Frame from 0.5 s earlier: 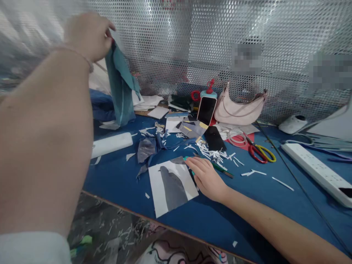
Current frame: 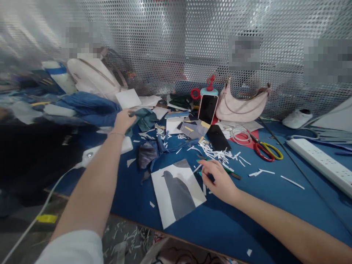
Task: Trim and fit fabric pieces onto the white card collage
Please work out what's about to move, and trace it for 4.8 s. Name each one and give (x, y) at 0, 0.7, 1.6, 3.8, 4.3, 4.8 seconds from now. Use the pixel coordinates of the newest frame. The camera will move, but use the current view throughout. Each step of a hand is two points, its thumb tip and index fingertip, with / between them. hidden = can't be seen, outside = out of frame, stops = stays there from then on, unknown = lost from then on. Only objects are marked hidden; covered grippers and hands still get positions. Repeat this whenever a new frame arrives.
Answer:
teal fabric piece: (143, 119) (142, 118) (145, 110) hidden hidden (83, 100)
white card with bird collage: (178, 192) (178, 192) (178, 192) (165, 184) (182, 123) (183, 127)
left hand: (138, 111)/(135, 107) (142, 101)/(142, 101) (122, 97)/(127, 92) unknown
right hand: (204, 171)/(193, 162) (158, 122)/(157, 110) (156, 140)/(156, 134) (165, 206)/(146, 173) (194, 106)/(170, 115) (187, 126)/(172, 113)

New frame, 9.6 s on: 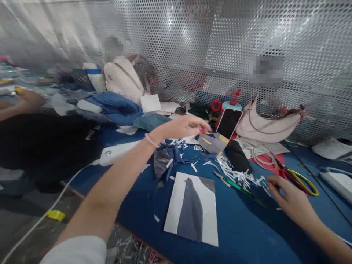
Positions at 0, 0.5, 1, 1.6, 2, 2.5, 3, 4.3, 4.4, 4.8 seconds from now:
teal fabric piece: (151, 122) (151, 122) (151, 122) (148, 120) (148, 120) (184, 132) (193, 135) (196, 135) (199, 137) (194, 124)
right hand: (265, 182)/(262, 184) (267, 187)/(263, 190) (266, 186)/(261, 186) (239, 174)/(237, 179) (205, 152)/(201, 148) (189, 129)/(191, 124) (195, 126)/(196, 123) (203, 120)/(204, 118) (201, 120)/(202, 117) (205, 122)/(200, 119)

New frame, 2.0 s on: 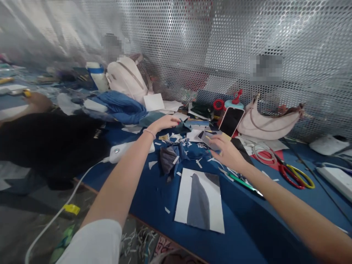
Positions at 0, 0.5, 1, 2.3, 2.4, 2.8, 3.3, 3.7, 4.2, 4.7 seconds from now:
teal fabric piece: (155, 119) (190, 131) (198, 133) (201, 134) (204, 135) (200, 122) (183, 122) (193, 132) (198, 139) (198, 140)
left hand: (181, 125)/(180, 124) (189, 136)/(190, 132) (180, 132)/(181, 128) (189, 113)/(187, 116) (198, 112)/(196, 130) (192, 114)/(193, 116) (171, 102)/(172, 103) (191, 116)/(192, 116) (200, 130)/(198, 129) (201, 131)/(197, 131)
right hand: (210, 149)/(206, 145) (194, 127)/(195, 123) (200, 125)/(200, 122) (207, 119)/(207, 117) (205, 119)/(206, 116) (209, 121)/(205, 118) (198, 142)/(192, 143) (195, 131)/(195, 134) unknown

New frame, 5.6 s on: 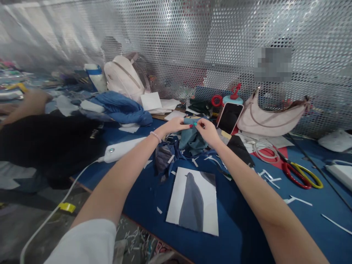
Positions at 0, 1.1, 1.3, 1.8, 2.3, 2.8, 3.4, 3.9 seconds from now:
left hand: (193, 128)/(191, 131) (187, 133)/(184, 134) (183, 136)/(180, 135) (193, 132)/(192, 130) (194, 126)/(196, 120) (184, 117)/(184, 108) (186, 120)/(186, 112) (194, 123)/(199, 108)
right hand: (190, 125)/(191, 121) (193, 123)/(194, 119) (194, 122)/(196, 125) (192, 127)/(196, 130) (187, 128)/(188, 123) (186, 132)/(186, 127) (188, 135)/(188, 130) (203, 123)/(199, 117)

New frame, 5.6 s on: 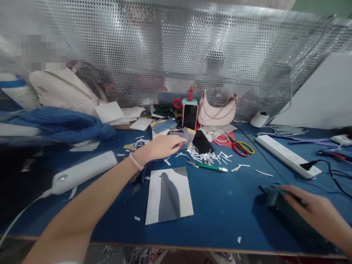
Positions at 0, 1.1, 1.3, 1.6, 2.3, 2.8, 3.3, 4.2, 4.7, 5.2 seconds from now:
teal fabric piece: (291, 213) (233, 177) (232, 181) (238, 191) (255, 202) (252, 191) (241, 185) (240, 198) (241, 206) (242, 207)
white card with bird collage: (169, 194) (169, 194) (169, 194) (170, 195) (167, 182) (166, 181) (163, 180) stops
right hand: (275, 192)/(266, 191) (223, 179)/(213, 180) (224, 189)/(213, 183) (238, 194)/(233, 196) (226, 174)/(233, 176) (231, 154)/(230, 161) (230, 150)/(224, 149) (210, 158)/(209, 166) (197, 159)/(197, 163) (213, 156)/(216, 163)

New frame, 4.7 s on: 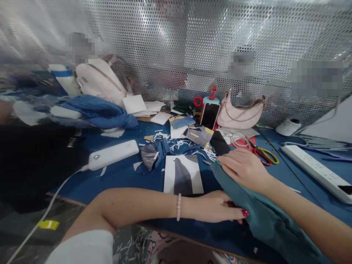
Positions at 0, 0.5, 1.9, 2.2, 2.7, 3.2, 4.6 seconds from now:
teal fabric piece: (267, 216) (264, 218) (214, 198) (218, 197) (217, 201) (219, 202) (224, 208)
left hand: (248, 215)/(249, 220) (229, 198)/(232, 202) (190, 190)/(191, 176) (188, 192)/(194, 169) (188, 189)/(194, 172) (188, 190)/(198, 192) (189, 191)/(197, 190)
right hand: (221, 160)/(217, 163) (232, 159)/(235, 167) (199, 175)/(200, 183) (201, 178)/(204, 189) (198, 171)/(199, 179) (198, 171)/(199, 176) (205, 170)/(207, 176)

